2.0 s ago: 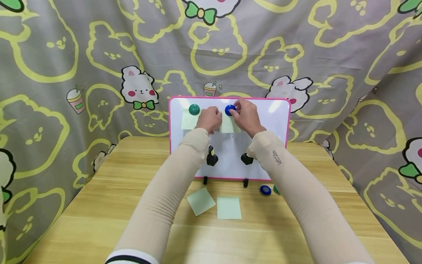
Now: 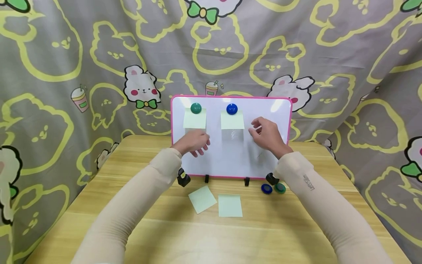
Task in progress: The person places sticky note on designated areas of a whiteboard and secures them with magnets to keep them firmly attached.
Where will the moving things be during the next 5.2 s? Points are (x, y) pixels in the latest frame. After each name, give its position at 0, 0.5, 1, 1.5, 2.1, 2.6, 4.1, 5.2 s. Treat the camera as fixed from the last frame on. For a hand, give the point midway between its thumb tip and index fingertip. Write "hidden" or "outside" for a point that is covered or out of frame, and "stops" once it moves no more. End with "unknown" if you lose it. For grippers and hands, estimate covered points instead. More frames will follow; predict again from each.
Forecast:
pale green sticky note: (202, 199) (202, 199) (202, 199) (202, 199) (202, 199) (202, 199) (197, 201) (185, 208)
left hand: (210, 141) (199, 154) (193, 163) (191, 170) (191, 181) (192, 191) (186, 196) (187, 197)
right hand: (251, 127) (259, 140) (262, 153) (263, 165) (263, 179) (263, 186) (263, 190) (263, 190)

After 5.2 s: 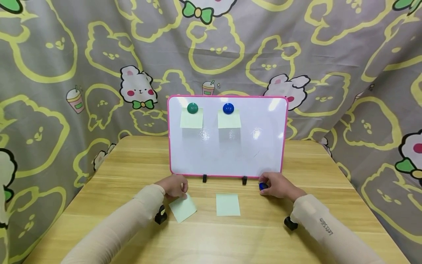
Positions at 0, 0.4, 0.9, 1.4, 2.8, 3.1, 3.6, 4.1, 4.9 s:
pale green sticky note: (183, 208) (183, 208) (182, 206) (190, 204) (200, 182) (202, 180) (205, 179) (212, 176) (219, 172)
round blue magnet: (263, 186) (263, 187) (263, 187) (262, 185) (262, 186) (262, 185) (262, 181) (263, 178) (262, 172)
left hand: (185, 197) (186, 198) (186, 196) (186, 194) (187, 182) (189, 179) (194, 174) (202, 171) (209, 167)
right hand: (261, 189) (261, 190) (261, 190) (260, 188) (261, 185) (261, 184) (263, 182) (263, 181) (264, 173)

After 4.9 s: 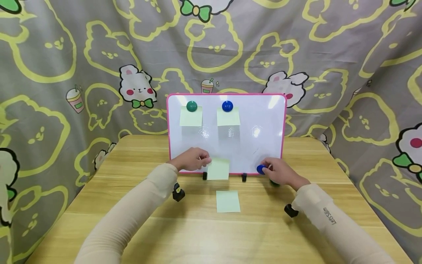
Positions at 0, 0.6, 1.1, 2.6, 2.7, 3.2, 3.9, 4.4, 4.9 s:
pale green sticky note: (218, 169) (226, 165) (232, 161) (254, 145) (254, 143) (262, 139) (267, 128) (264, 125) (262, 122)
round blue magnet: (261, 169) (260, 164) (259, 159) (271, 138) (271, 137) (272, 130) (273, 121) (266, 117) (263, 113)
left hand: (208, 165) (216, 161) (223, 157) (245, 140) (245, 139) (254, 135) (262, 122) (256, 119) (255, 116)
right hand: (263, 170) (262, 165) (261, 160) (273, 136) (274, 135) (275, 128) (277, 118) (270, 116) (267, 112)

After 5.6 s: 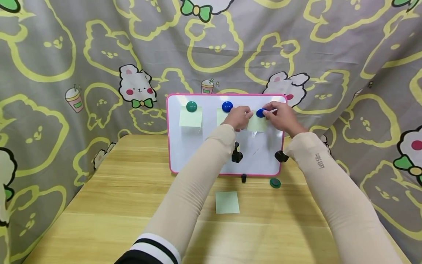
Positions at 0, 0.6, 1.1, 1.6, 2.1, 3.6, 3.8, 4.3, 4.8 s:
left hand: (253, 115) (252, 118) (252, 121) (252, 119) (251, 120) (248, 122) (245, 127) (227, 134) (215, 154)
right hand: (265, 110) (263, 106) (262, 104) (262, 104) (262, 105) (266, 109) (266, 112) (268, 127) (270, 146)

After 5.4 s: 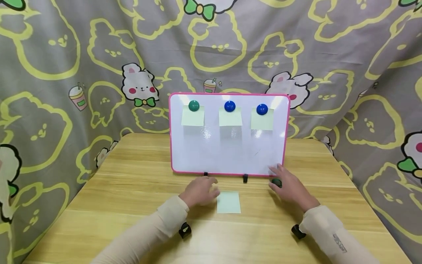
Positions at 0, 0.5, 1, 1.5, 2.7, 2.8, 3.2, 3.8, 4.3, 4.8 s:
pale green sticky note: (229, 202) (230, 204) (227, 186) (228, 187) (225, 205) (225, 205) (225, 205) (225, 203) (223, 202) (224, 197)
left hand: (219, 189) (220, 202) (224, 198) (225, 200) (219, 195) (218, 195) (216, 196) (219, 192) (219, 188) (218, 185)
right hand: (271, 177) (271, 188) stops

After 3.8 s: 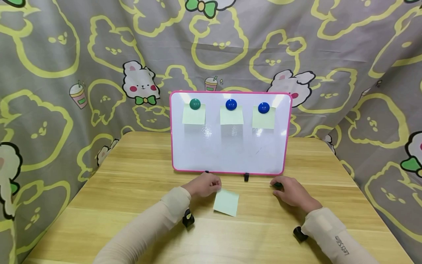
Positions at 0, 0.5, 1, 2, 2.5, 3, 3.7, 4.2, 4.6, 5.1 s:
pale green sticky note: (226, 202) (225, 201) (225, 196) (220, 188) (217, 187) (212, 183) (206, 176) (202, 169) (201, 163) (198, 156)
round green magnet: (278, 186) (278, 185) (278, 184) (272, 180) (268, 176) (262, 171) (249, 166) (242, 161) (235, 157) (226, 153)
left hand: (220, 191) (220, 187) (219, 184) (214, 178) (210, 176) (205, 173) (199, 166) (194, 161) (192, 155) (188, 148)
right hand: (274, 190) (275, 190) (275, 188) (273, 179) (268, 175) (262, 172) (250, 165) (242, 161) (234, 158) (226, 153)

